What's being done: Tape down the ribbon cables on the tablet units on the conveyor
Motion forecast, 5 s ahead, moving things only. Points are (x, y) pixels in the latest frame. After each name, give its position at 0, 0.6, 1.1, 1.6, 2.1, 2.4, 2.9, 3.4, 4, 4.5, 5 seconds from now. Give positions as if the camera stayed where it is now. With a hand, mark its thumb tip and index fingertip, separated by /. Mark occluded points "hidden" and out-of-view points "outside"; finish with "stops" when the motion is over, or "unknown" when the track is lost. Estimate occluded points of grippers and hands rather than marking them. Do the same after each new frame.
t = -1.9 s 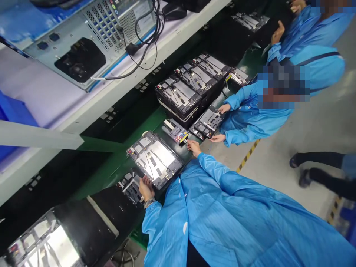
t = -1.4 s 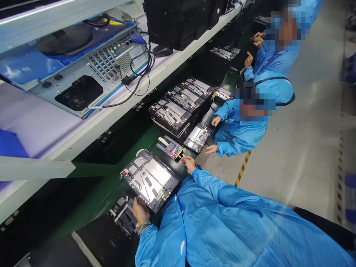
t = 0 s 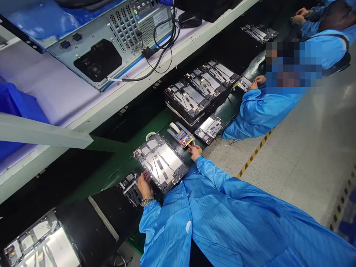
small strip of pale tape: (190, 146) (191, 147) (180, 124) (152, 119) (146, 117) (146, 130) (148, 129) (149, 128) (147, 128) (156, 121) (157, 122)
small strip of pale tape: hidden (196, 145) (176, 135) (156, 129) (154, 129) (157, 140) (157, 140) (158, 139) (157, 139) hidden hidden
right hand: (190, 144)/(195, 145) (191, 145)/(197, 146) (177, 139)/(182, 128) (160, 139)/(155, 121) (160, 137)/(150, 120) (162, 142)/(150, 133) (161, 143)/(151, 132) (162, 142)/(152, 131) (162, 144)/(150, 132) (160, 137)/(158, 123) (159, 141)/(159, 125)

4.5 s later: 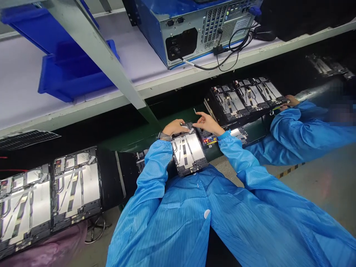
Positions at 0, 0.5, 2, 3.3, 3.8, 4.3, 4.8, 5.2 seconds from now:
small strip of pale tape: (195, 111) (194, 112) (161, 122) (170, 137) (171, 136) stops
left hand: (190, 131)/(186, 126) (191, 133)/(186, 126) (171, 138)/(167, 133) (170, 138)/(165, 131) (171, 139)/(170, 133) (170, 139)/(171, 134) stops
right hand: (193, 125)/(194, 113) (190, 129)/(194, 115) (175, 134)/(164, 125) (178, 142)/(173, 138) (181, 138)/(173, 138) (181, 138)/(174, 138) (182, 137)/(174, 139) (181, 140)/(174, 136)

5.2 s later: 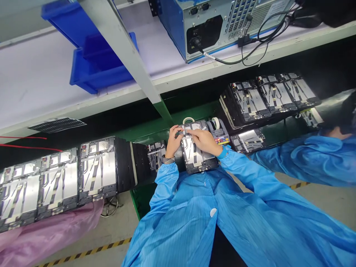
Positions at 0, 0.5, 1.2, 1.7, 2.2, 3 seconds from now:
left hand: (182, 135)/(184, 132) (183, 133)/(184, 131) (188, 133)/(185, 131) (185, 133)/(183, 131) (186, 133)/(181, 130) (177, 135)/(175, 127)
right hand: (193, 137)/(185, 133) (193, 140)/(186, 135) (209, 134)/(205, 133) (237, 141)/(232, 139) (284, 151)/(283, 144) (249, 135)/(247, 132)

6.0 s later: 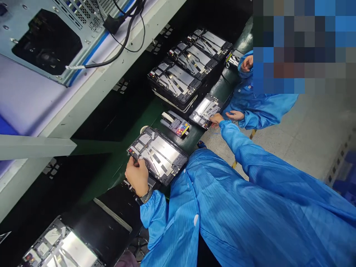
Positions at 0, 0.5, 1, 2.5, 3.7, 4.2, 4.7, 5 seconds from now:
open tablet unit with silver back and ribbon cables: (157, 155) (157, 155) (157, 155) (149, 164) (67, 264) stops
left hand: (141, 160)/(136, 156) (141, 159)/(136, 154) (138, 162)/(136, 158) (149, 173)/(140, 167) (138, 205)/(140, 197) (146, 203)/(145, 202) (145, 200)/(142, 200) (147, 172)/(151, 170)

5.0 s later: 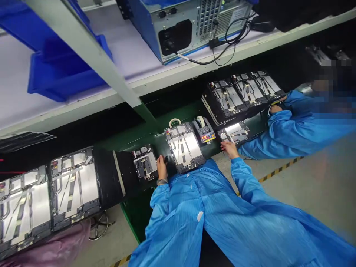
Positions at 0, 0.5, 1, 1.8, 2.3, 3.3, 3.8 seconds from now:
small strip of pale tape: hidden (209, 143) (209, 144) (209, 144) (210, 146) (182, 109) (180, 114)
left hand: (160, 156)/(162, 156) (156, 136)/(158, 136) (158, 139)/(161, 138) (171, 131)/(169, 128) (186, 127)/(185, 122) (189, 130)/(183, 123) (187, 130)/(184, 123)
right hand: (219, 141)/(222, 143) (211, 142)/(211, 144) (209, 143)/(210, 144) (208, 143)/(212, 144) (211, 146)/(215, 146) (190, 128)/(184, 111) (189, 128)/(183, 117)

